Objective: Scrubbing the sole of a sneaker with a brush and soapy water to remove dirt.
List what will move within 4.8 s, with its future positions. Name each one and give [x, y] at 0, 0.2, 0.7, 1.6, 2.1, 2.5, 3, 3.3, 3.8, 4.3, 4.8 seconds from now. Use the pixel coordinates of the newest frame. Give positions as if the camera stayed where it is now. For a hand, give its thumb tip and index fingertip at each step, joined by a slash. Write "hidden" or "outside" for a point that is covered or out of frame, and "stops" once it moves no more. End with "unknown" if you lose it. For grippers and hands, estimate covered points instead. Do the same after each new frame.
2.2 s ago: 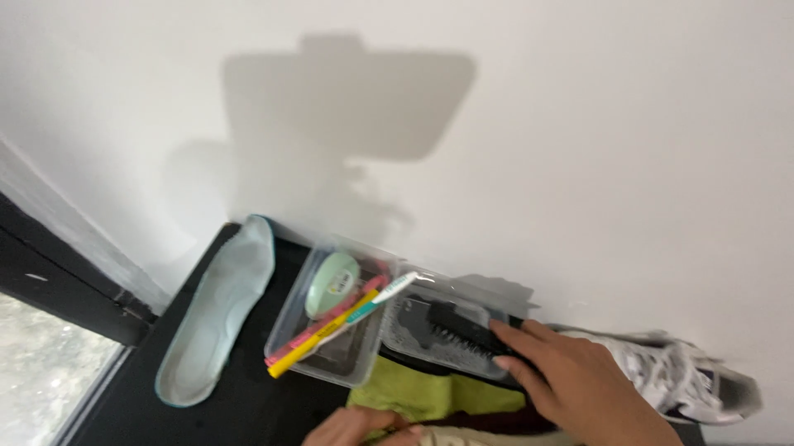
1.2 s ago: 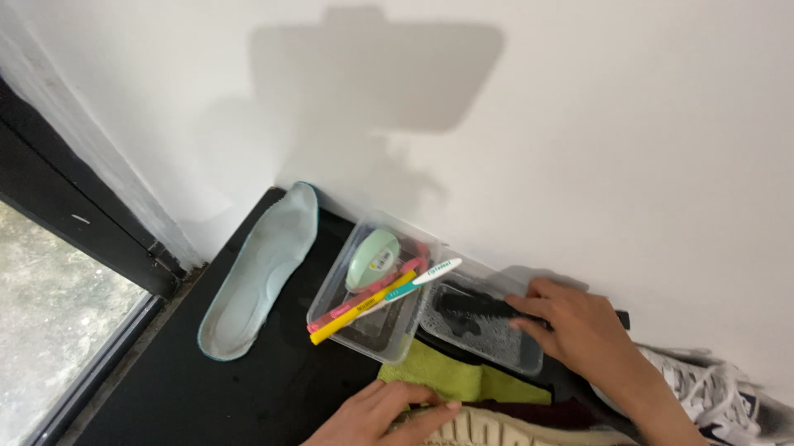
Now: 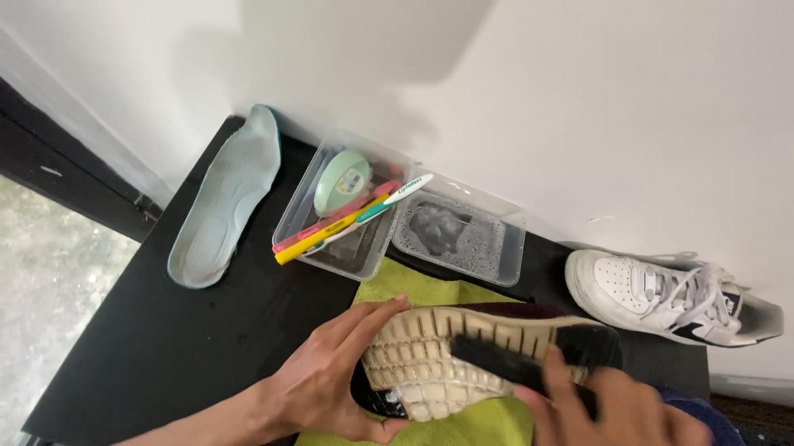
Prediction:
black scrubbing brush: [524, 370] [494, 353] [516, 373] [551, 365] [502, 371] [543, 378] [474, 366] [518, 362] [535, 372] [539, 382] [495, 383]
maroon sneaker with cream sole: [484, 352] [486, 349] [494, 358] [480, 345] [483, 340] [500, 344] [495, 342] [493, 342] [500, 351] [495, 354] [490, 347]
left hand: [406, 422]/[401, 298] [406, 421]/[395, 297] [426, 425]/[399, 317] [415, 414]/[384, 320] [428, 402]/[400, 312] [431, 406]/[408, 318] [431, 405]/[407, 320] [430, 408]/[407, 326] [428, 410]/[407, 332] [429, 406]/[404, 324] [430, 405]/[398, 313]
right hand: [514, 390]/[548, 349] [486, 358]/[513, 330] [490, 357]/[557, 382] [505, 359]/[582, 370] [492, 362]/[550, 387] [509, 377]/[575, 385] [464, 362]/[519, 368] [497, 356]/[560, 379] [511, 363]/[577, 384] [517, 374]/[577, 386] [472, 381]/[527, 386]

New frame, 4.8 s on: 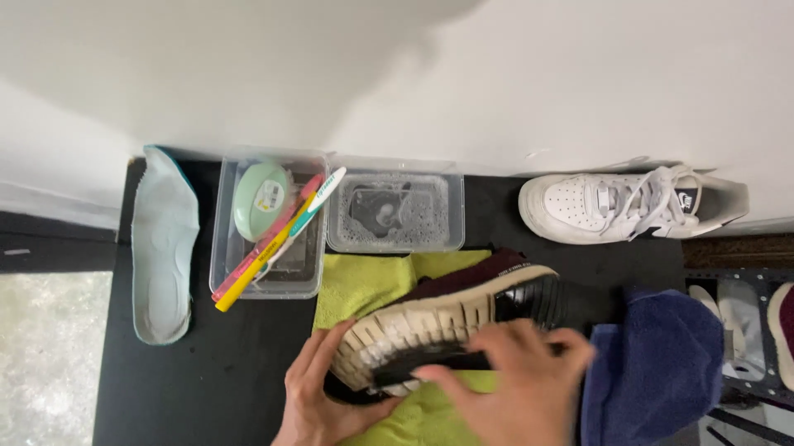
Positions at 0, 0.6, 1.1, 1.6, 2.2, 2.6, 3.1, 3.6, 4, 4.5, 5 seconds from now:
black scrubbing brush: [449, 358] [457, 364] [480, 374] [508, 340] [419, 359] [426, 349] [612, 325] [594, 307] [534, 340] [496, 378] [541, 414]
maroon sneaker with cream sole: [444, 322] [443, 322] [444, 322] [438, 316] [444, 317] [449, 311] [461, 343] [464, 349] [444, 370] [436, 322] [450, 369]
left hand: [399, 387]/[351, 317] [395, 390]/[346, 306] [386, 392]/[335, 304] [395, 391]/[336, 309] [392, 395]/[334, 341] [392, 394]/[344, 326] [413, 441]/[352, 302] [345, 378]/[373, 342] outside/[321, 295] [430, 363]/[359, 266] [479, 359]/[462, 268]
right hand: [426, 365]/[481, 352] [437, 373]/[491, 359] [444, 380]/[495, 365] [465, 343]/[534, 337] [389, 364]/[450, 356] [392, 353]/[455, 342] [606, 336]/[615, 314] [563, 310]/[565, 313] [526, 363]/[516, 348] [538, 370]/[480, 360] [544, 408]/[533, 398]

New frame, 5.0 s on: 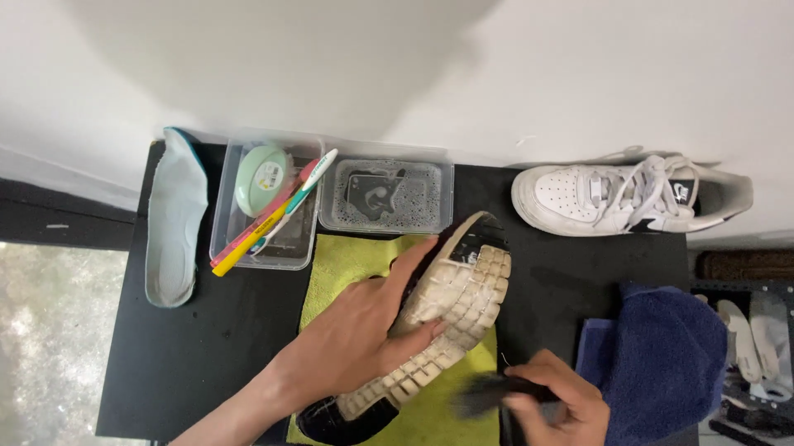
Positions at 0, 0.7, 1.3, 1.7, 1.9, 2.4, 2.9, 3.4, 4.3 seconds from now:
black scrubbing brush: [511, 390] [460, 339] [402, 383] [416, 369] [436, 348] [384, 391] [425, 356] [473, 332] [495, 320]
maroon sneaker with cream sole: [416, 334] [388, 321] [391, 324] [389, 320] [390, 320] [394, 319] [398, 313] [402, 315] [395, 317]
left hand: [442, 325]/[436, 242] [431, 314]/[441, 239] [431, 320]/[447, 246] [428, 317]/[443, 245] [431, 315]/[446, 244] [431, 305]/[444, 234] [428, 304]/[444, 235] [435, 305]/[445, 240] [427, 303]/[440, 238]
right hand: [512, 384]/[506, 376] [443, 360]/[481, 351] [404, 381]/[449, 368] [416, 371]/[464, 361] [435, 358]/[467, 347] [388, 387]/[431, 378] [423, 365]/[448, 358] [462, 343]/[506, 343] [476, 331]/[516, 322]

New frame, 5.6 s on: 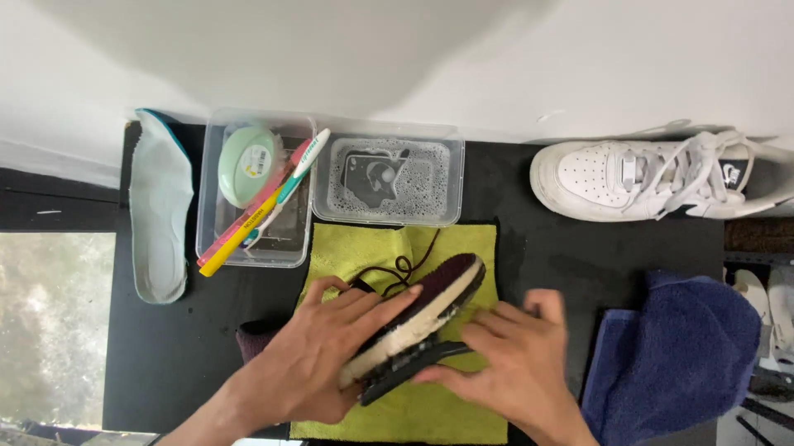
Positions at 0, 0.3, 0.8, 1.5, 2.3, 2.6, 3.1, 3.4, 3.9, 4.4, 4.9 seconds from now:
black scrubbing brush: [428, 357] [476, 308] [491, 285] [453, 290] [485, 257] [489, 297] [478, 294] [452, 312] [425, 326] [445, 305] [459, 276]
left hand: [378, 391]/[413, 289] [377, 375]/[414, 279] [376, 375]/[418, 282] [380, 369]/[417, 275] [371, 368]/[423, 289] [388, 383]/[429, 304] [380, 380]/[424, 297] [378, 379]/[415, 285] [384, 363]/[418, 262] [383, 363]/[423, 263] [379, 367]/[432, 286]
right hand: [416, 375]/[458, 336] [463, 324]/[512, 329] [477, 312]/[488, 329] [456, 304]/[465, 320] [479, 280]/[495, 305] [489, 319]/[490, 331] [472, 309]/[472, 322] [449, 326]/[463, 346] [431, 330]/[454, 349] [439, 325]/[458, 340] [448, 301]/[461, 316]

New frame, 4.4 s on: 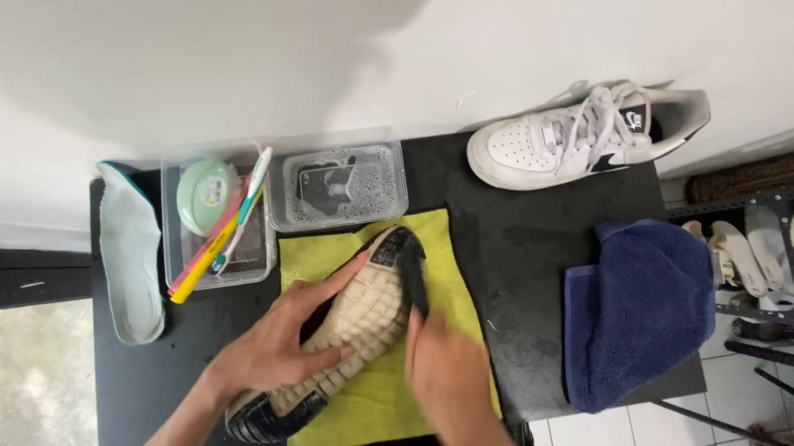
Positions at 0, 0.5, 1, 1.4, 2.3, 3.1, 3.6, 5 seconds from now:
black scrubbing brush: [417, 295] [425, 264] [419, 285] [425, 330] [434, 273] [435, 289] [436, 290] [453, 260]
maroon sneaker with cream sole: [335, 337] [339, 338] [335, 338] [327, 336] [336, 321] [336, 325] [335, 318] [327, 339]
left hand: [352, 348]/[375, 250] [353, 357]/[388, 270] [360, 349]/[361, 244] [336, 349]/[361, 257] [354, 337]/[371, 251] [356, 337]/[376, 255] [347, 326]/[381, 251] [355, 341]/[386, 252]
right hand: [414, 314]/[435, 327] [417, 289]/[434, 303] [418, 305]/[437, 320] [437, 332]/[429, 299] [429, 294]/[468, 263] [433, 312]/[484, 282] [432, 309]/[477, 280] [426, 302]/[480, 249]

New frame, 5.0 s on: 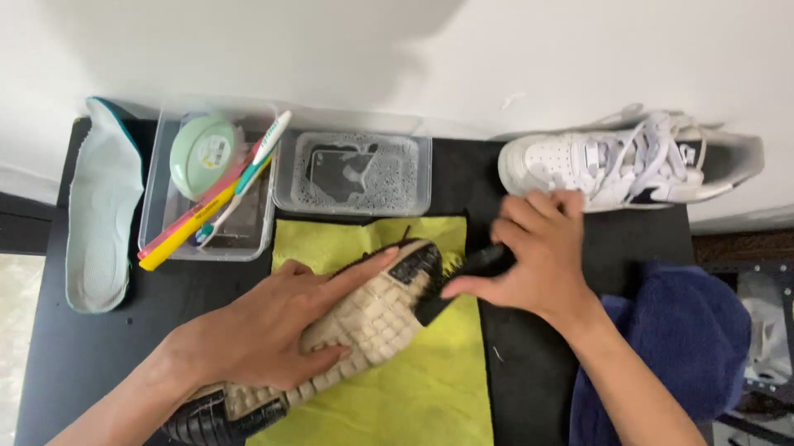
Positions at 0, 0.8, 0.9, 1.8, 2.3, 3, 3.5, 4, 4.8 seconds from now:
black scrubbing brush: [469, 273] [472, 267] [451, 294] [450, 264] [427, 283] [407, 303] [395, 327] [462, 272] [457, 277]
maroon sneaker with cream sole: [313, 343] [338, 345] [332, 344] [336, 320] [330, 327] [320, 334] [317, 342] [302, 347] [305, 349]
left hand: [344, 351]/[396, 251] [340, 364]/[405, 267] [339, 364]/[403, 268] [355, 356]/[386, 269] [331, 364]/[380, 262] [343, 352]/[388, 254] [335, 361]/[386, 252] [337, 354]/[383, 252] [333, 354]/[382, 250]
right hand: [432, 316]/[501, 264] [452, 304]/[469, 270] [444, 313]/[470, 275] [436, 296]/[468, 249] [424, 302]/[445, 258] [414, 316]/[443, 272] [399, 326]/[436, 288] [447, 286]/[479, 253] [431, 310]/[453, 276]

